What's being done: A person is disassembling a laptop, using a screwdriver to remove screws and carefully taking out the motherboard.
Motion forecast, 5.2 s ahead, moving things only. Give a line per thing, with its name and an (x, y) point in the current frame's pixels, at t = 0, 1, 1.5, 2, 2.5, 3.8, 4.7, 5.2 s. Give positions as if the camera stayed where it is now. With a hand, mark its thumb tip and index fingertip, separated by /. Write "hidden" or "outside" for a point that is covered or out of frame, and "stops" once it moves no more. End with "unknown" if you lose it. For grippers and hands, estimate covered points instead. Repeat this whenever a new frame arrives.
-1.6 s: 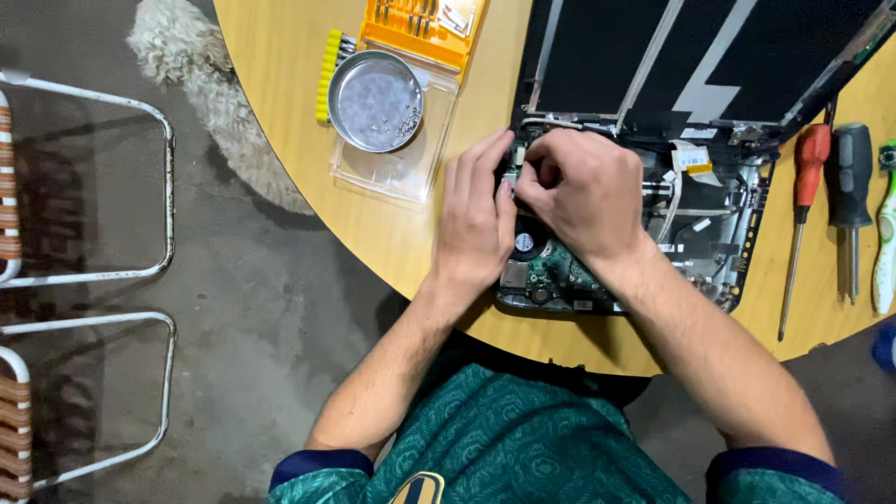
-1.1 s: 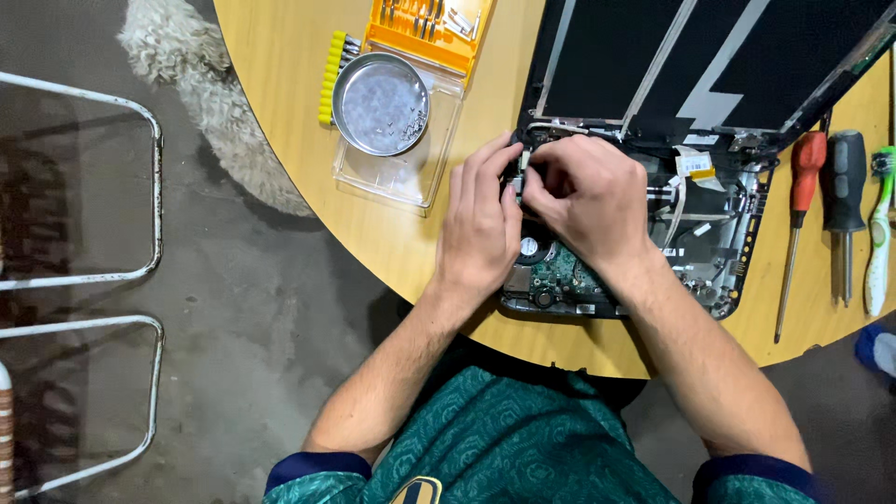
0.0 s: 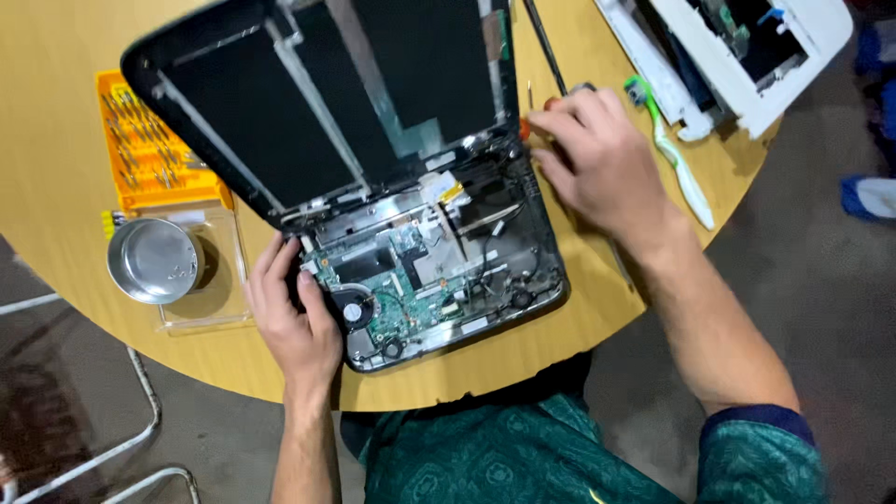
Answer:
red and orange precision screwdriver: (539, 120) (401, 235) (320, 235) (302, 223) (249, 223) (271, 214) (286, 199) (370, 281)
left hand: (299, 273)/(292, 242) (286, 280)/(274, 253) (279, 283)/(266, 260) (281, 283)/(286, 264) (295, 289)/(297, 259) (303, 306)/(295, 251) (302, 286)/(281, 250) (305, 291)/(291, 250)
right hand: (533, 155)/(534, 127) (397, 234)/(400, 210) (312, 241)/(310, 221) (292, 231)/(294, 212) (248, 241)/(254, 219) (269, 231)/(264, 207) (279, 218)/(271, 193) (357, 283)/(344, 258)

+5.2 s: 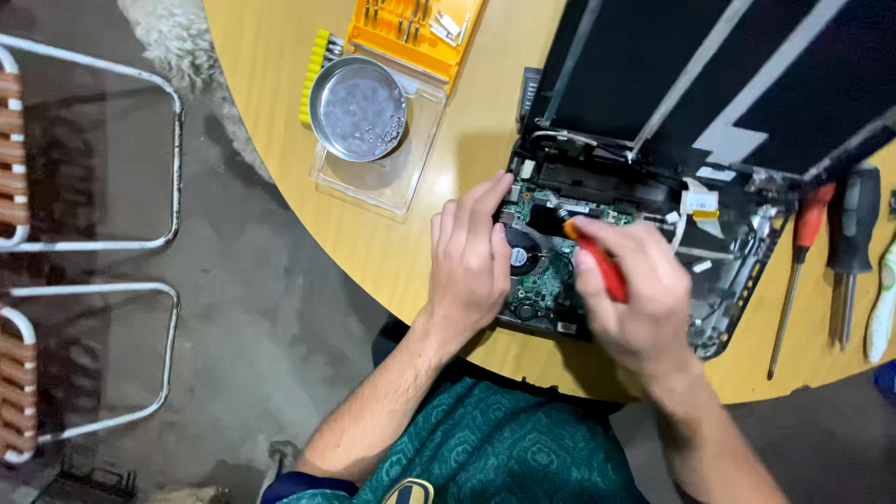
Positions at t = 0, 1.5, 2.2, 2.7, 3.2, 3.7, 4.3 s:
red and orange precision screwdriver: (594, 255) (547, 251) (542, 253) (549, 257) (548, 247) (583, 273) (730, 355)
left hand: (498, 223)/(510, 177) (495, 229)/(506, 176) (496, 227)/(507, 175) (495, 227)/(506, 175) (495, 228)/(507, 176) (493, 229)/(506, 176) (544, 163)/(524, 167)
right hand: (579, 249)/(574, 217) (537, 247)/(541, 215) (534, 247)/(537, 214) (538, 248)/(543, 215) (535, 237)/(541, 203) (573, 267)/(581, 229) (714, 353)/(742, 325)

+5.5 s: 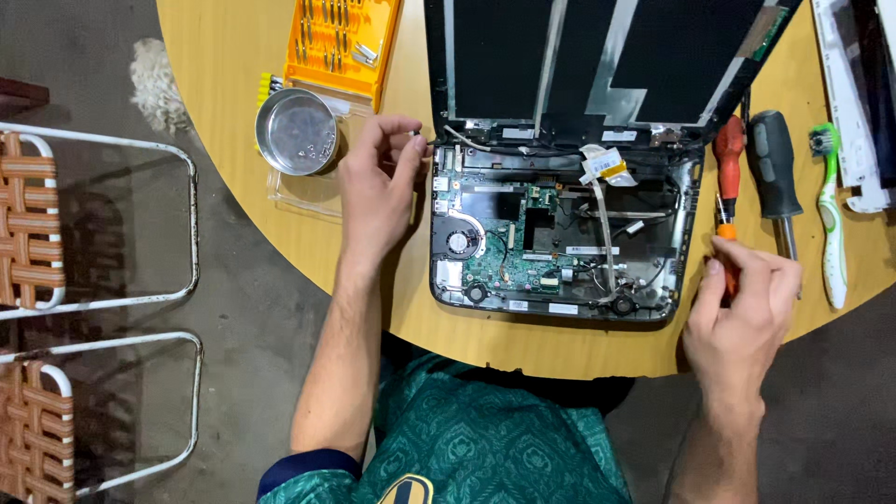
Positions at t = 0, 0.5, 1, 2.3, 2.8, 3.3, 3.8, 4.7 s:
red and orange precision screwdriver: (727, 249) (709, 231) (696, 237) stops
left hand: (417, 139)/(418, 127) (409, 138)/(414, 128) (423, 172)/(418, 157) (502, 302)/(464, 233) (507, 303)/(450, 221) (507, 304)/(436, 215) (508, 308)/(426, 217) (515, 302)/(439, 224)
right hand: (720, 263)/(724, 241) (700, 252)/(700, 229) (596, 312)/(614, 273) (547, 300)/(564, 242) (556, 306)/(576, 251) (551, 297)/(572, 251) (559, 303)/(583, 255) (570, 295)/(589, 254)

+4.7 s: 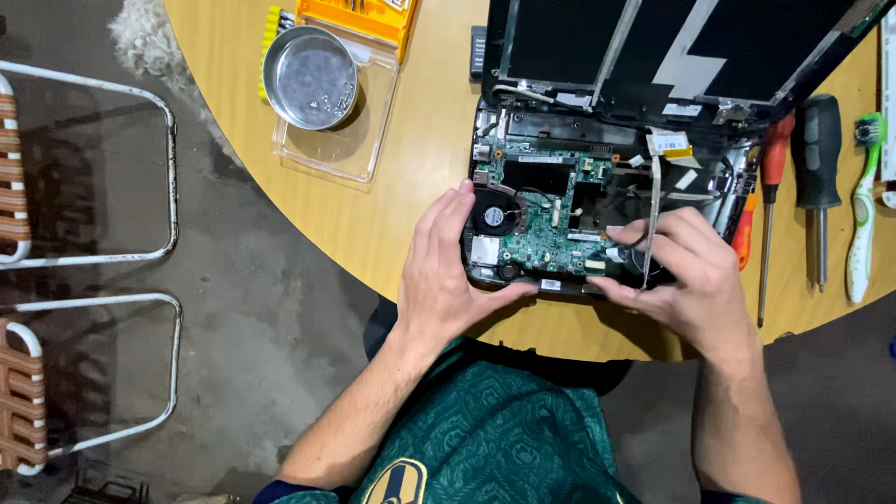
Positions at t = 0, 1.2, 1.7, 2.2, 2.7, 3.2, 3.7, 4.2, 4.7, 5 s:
opened black laptop: (620, 123) (620, 123) (620, 123) (620, 123) (620, 123) (620, 123) (620, 123) (620, 123) (643, 125) (635, 143)
green motherboard with fan: (543, 214) (543, 218) (544, 217) (548, 215) (548, 212) (548, 216) (549, 216) (552, 217) (555, 220) (538, 232)
left hand: (537, 283)/(466, 197) (538, 289)/(471, 199) (537, 286)/(476, 202) (545, 285)/(485, 208) (552, 287)/(493, 212) (550, 286)/(490, 212) (551, 286)/(491, 212) (551, 290)/(492, 210) (503, 69)/(519, 61) (501, 70)/(514, 65)
right hand: (593, 278)/(618, 237) (599, 295)/(620, 247) (602, 288)/(622, 241) (650, 331)/(706, 238) (573, 281)/(564, 155) (568, 291)/(546, 151) (564, 298)/(557, 171) (559, 291)/(561, 182) (562, 287)/(566, 190) (546, 311)/(557, 208)

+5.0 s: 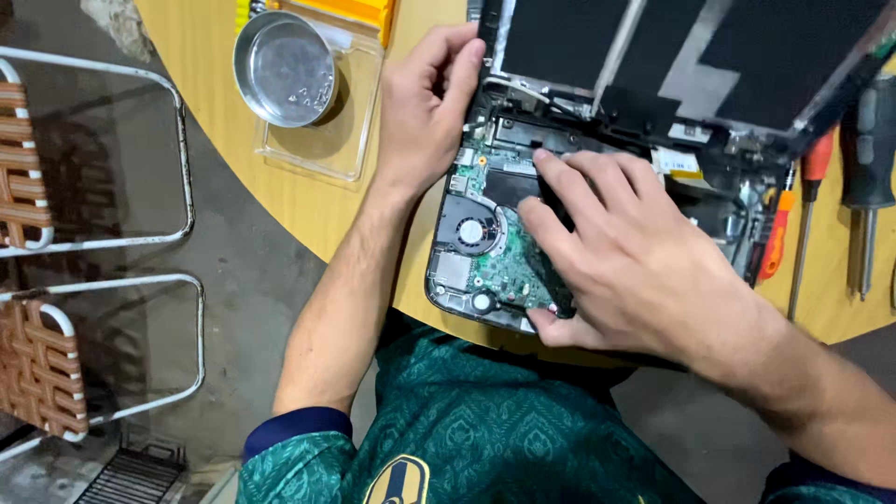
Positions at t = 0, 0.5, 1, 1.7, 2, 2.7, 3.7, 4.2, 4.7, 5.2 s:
opened black laptop: (630, 134) (630, 135) (611, 129) (608, 134) (609, 135) (623, 129) (601, 151) (613, 143) (623, 143) (631, 151)
green motherboard with fan: (521, 235) (531, 242) (514, 239) (517, 248) (522, 247) (535, 236) (502, 243) (515, 235) (524, 237) (528, 234)
left hand: (476, 47)/(493, 39) (473, 58)/(494, 54) (456, 50)/(478, 50) (443, 55)/(470, 56) (447, 57)/(472, 56) (460, 59)/(485, 54) (455, 51)/(475, 49) (444, 49)/(469, 28) (500, 320)/(426, 201) (527, 311)/(436, 209)
right hand: (532, 320)/(543, 208) (557, 328)/(553, 211) (527, 320)/(543, 215) (537, 339)/(558, 236) (542, 333)/(560, 245) (565, 316)/(585, 242) (491, 319)/(544, 258) (510, 308)/(560, 256) (518, 315)/(562, 249) (534, 305)/(569, 254)

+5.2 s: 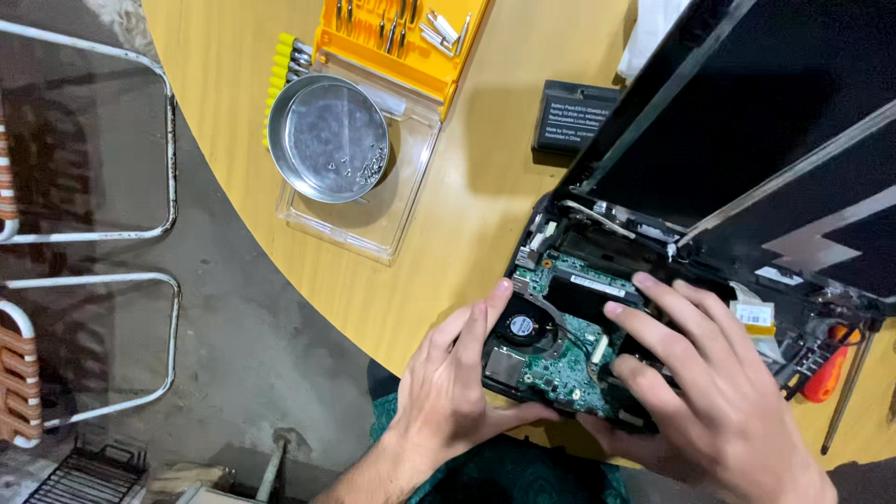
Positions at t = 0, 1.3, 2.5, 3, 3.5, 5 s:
opened black laptop: (696, 269) (715, 263) (720, 410) (680, 312) (687, 288) (688, 294)
green motherboard with fan: (574, 336) (588, 338) (560, 483) (553, 392) (563, 378) (567, 381)
left hand: (560, 408)/(479, 304) (533, 283)/(549, 239) (533, 492)/(536, 405) (491, 314)/(510, 319) (495, 300)/(525, 289) (499, 298)/(525, 277)
right hand: (576, 416)/(621, 370) (572, 408)/(619, 347) outside/(609, 469) (556, 462)/(596, 403) (562, 455)/(599, 390) (561, 458)/(609, 401)

